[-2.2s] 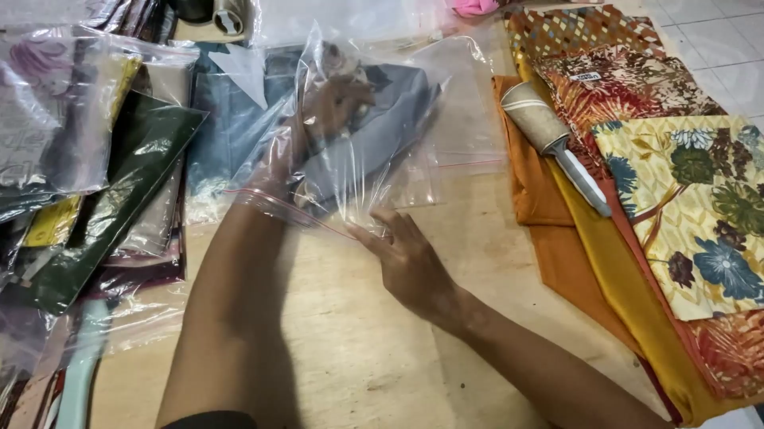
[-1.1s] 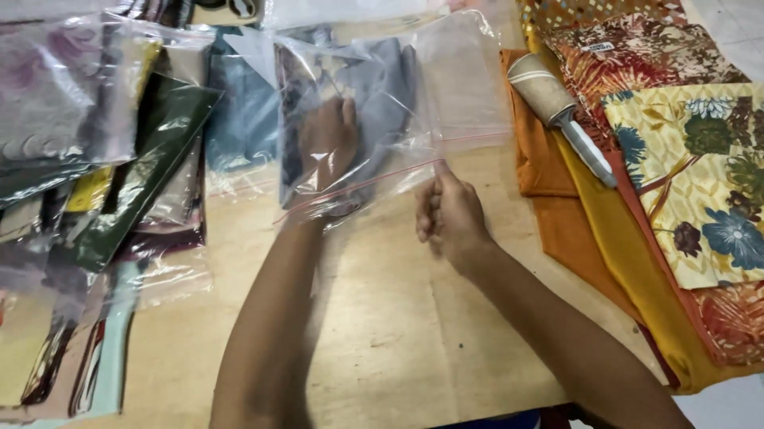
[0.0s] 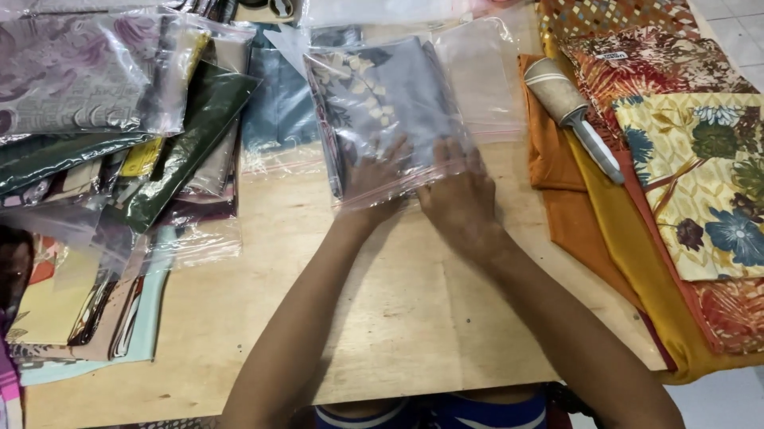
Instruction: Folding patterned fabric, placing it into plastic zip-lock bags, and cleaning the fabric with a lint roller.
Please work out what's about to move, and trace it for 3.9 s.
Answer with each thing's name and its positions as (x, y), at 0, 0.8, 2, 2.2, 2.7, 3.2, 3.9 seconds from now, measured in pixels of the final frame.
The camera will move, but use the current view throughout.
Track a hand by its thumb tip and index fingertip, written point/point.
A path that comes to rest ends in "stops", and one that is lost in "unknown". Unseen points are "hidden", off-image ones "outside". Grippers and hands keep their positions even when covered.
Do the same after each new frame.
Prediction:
left hand: (405, 195)/(411, 146) (422, 169)/(401, 148) (410, 174)/(411, 156) (420, 178)/(417, 150) (420, 179)/(404, 142) (413, 169)/(381, 138) (423, 193)/(432, 159)
right hand: (420, 184)/(436, 145) (443, 163)/(429, 155) (421, 145)/(451, 124) (423, 167)/(439, 116) (427, 147)/(432, 136) (407, 152)/(427, 131) (419, 147)/(456, 113)

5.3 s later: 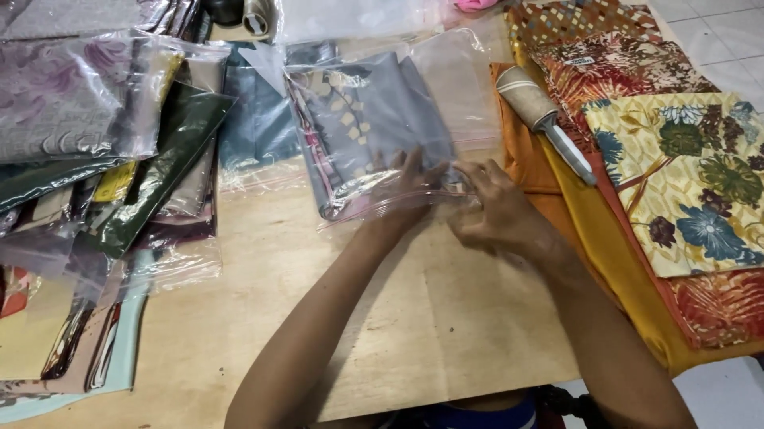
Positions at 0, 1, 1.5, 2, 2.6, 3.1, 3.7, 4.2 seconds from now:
folded gray floral fabric: (370, 133) (382, 139) (377, 137) (387, 137) (386, 141) (369, 139) (384, 142) (402, 131)
clear zip-lock bag with red seal: (372, 139) (386, 144) (381, 144) (390, 143) (391, 144) (377, 142) (391, 138) (408, 125)
left hand: (439, 186)/(442, 171) (457, 191)/(451, 163) (461, 153)/(442, 152) (464, 189)/(447, 206) (413, 115)/(415, 118) (350, 97)/(358, 101) (449, 103)/(449, 100) (484, 92)/(479, 74)
right hand: (456, 227)/(450, 166) (480, 164)/(481, 167) (483, 165)/(481, 165) (473, 174)/(474, 174) (459, 180)/(459, 179) (459, 176)/(454, 175) (455, 183)/(451, 173) (447, 186)/(441, 180)

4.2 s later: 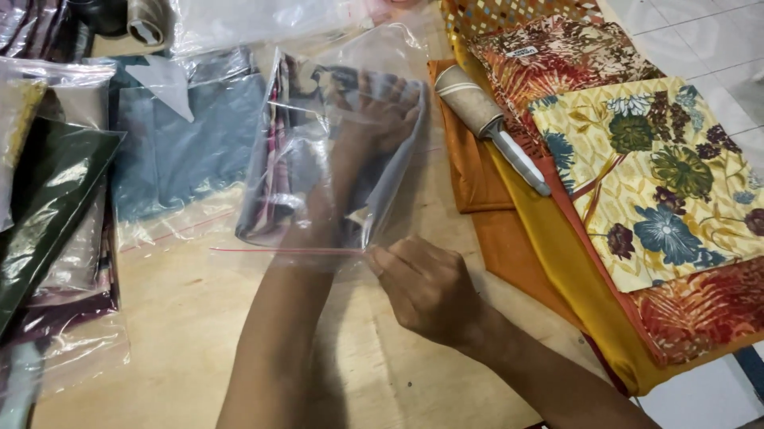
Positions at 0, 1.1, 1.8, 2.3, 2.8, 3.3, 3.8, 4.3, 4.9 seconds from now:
folded gray floral fabric: (332, 157) (341, 164) (359, 172) (349, 179) stops
clear zip-lock bag with red seal: (330, 164) (337, 177) (357, 184) (350, 191) (356, 186) (349, 192) stops
left hand: (421, 105)/(415, 79) (371, 111)/(394, 104) (413, 134)/(410, 125) (412, 149)/(420, 123) (389, 134)/(362, 107) (322, 108)/(340, 135) (331, 119)/(345, 119) (340, 119)/(327, 107) (383, 130)/(368, 106)
right hand: (380, 259)/(371, 253) (377, 274)/(370, 270) (448, 260)/(472, 296) (427, 201)/(422, 191) (419, 155)/(417, 129) (410, 145)/(411, 127) (407, 143)/(409, 129) (403, 150)/(412, 127) (412, 152)/(409, 117)

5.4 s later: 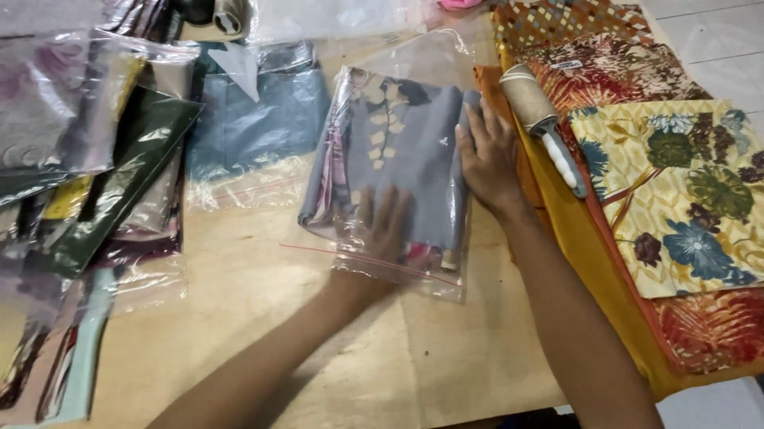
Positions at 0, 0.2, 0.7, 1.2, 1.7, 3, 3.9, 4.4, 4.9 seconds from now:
folded gray floral fabric: (389, 167) (392, 164) (394, 165) (379, 160) (376, 164) (396, 225) (381, 279) (385, 282) (375, 278)
clear zip-lock bag with red seal: (387, 176) (390, 174) (392, 176) (374, 171) (370, 174) (386, 226) (371, 280) (375, 281) (364, 277)
left hand: (437, 260)/(413, 195) (446, 299)/(450, 249) (449, 297)/(451, 245) (337, 211)/(326, 191) (342, 192)/(324, 171) (343, 222)/(343, 197) (440, 269)/(441, 226) (438, 272)/(435, 226) (426, 269)/(423, 228)
right hand: (457, 131)/(464, 106) (456, 125)/(463, 103) (456, 126)/(465, 103) (440, 142)/(461, 112) (447, 133)/(471, 99) (483, 241)/(505, 206) (427, 225)/(435, 189) (425, 230)/(430, 195) (377, 223)/(378, 174)

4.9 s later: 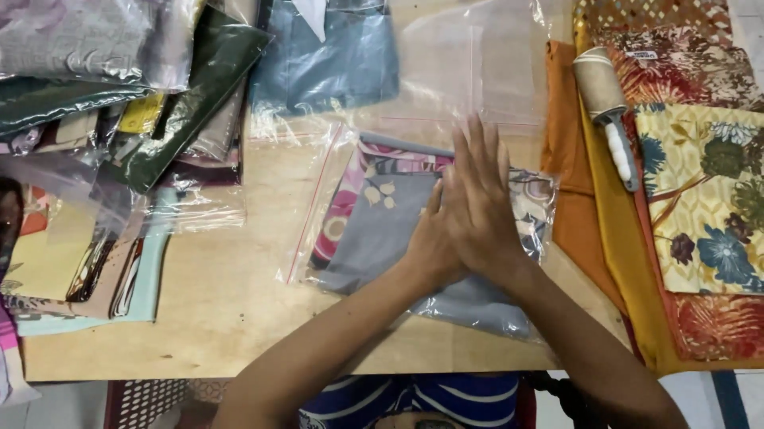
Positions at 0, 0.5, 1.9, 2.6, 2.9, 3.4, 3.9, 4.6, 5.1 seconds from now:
folded gray floral fabric: (430, 234) (438, 236) (447, 239) (437, 236) (437, 236) stops
clear zip-lock bag with red seal: (419, 231) (427, 234) (436, 238) (428, 234) stops
left hand: (476, 233)/(480, 193) (438, 182)/(438, 148) (376, 166)/(373, 152) (338, 144)/(330, 144) (345, 140)/(338, 143) (345, 137)/(340, 141) (345, 135)/(336, 145) (343, 140)/(334, 146) (344, 146)/(336, 150)
right hand: (451, 179)/(461, 130) (448, 163)/(456, 131) (413, 155)/(419, 138) (344, 125)/(340, 120) (345, 130)/(340, 112) (348, 127)/(344, 109) (341, 119)/(350, 125) (339, 129)/(349, 132) (349, 128)/(355, 143)

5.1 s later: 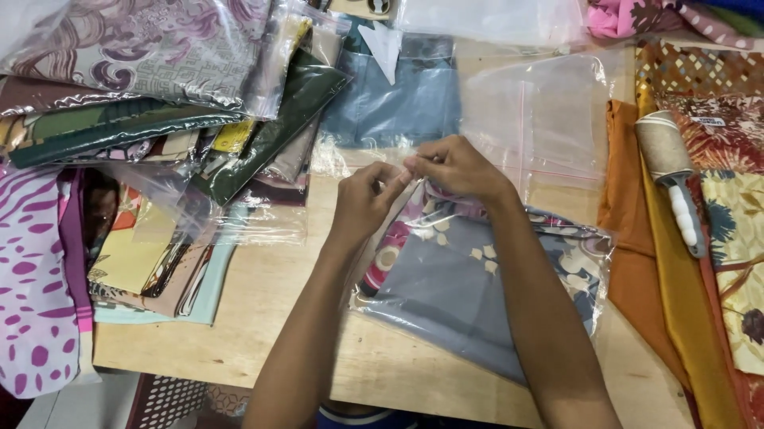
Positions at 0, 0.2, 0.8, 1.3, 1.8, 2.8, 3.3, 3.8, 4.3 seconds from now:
left hand: (409, 182)/(400, 184) (405, 188)/(395, 196) (405, 191)/(398, 196) (400, 200)/(388, 204) (403, 208)/(387, 213) (400, 210)/(381, 221) (400, 218)/(377, 230) (412, 209)/(406, 200) (428, 225)/(426, 221)
right hand: (413, 165)/(417, 179) (409, 168)/(414, 181) (409, 179)/(414, 185) (413, 159)/(416, 178) (413, 145)/(446, 182) (423, 170)/(424, 171) (429, 163)/(427, 161) (449, 166)/(449, 167) (456, 224)/(447, 216)

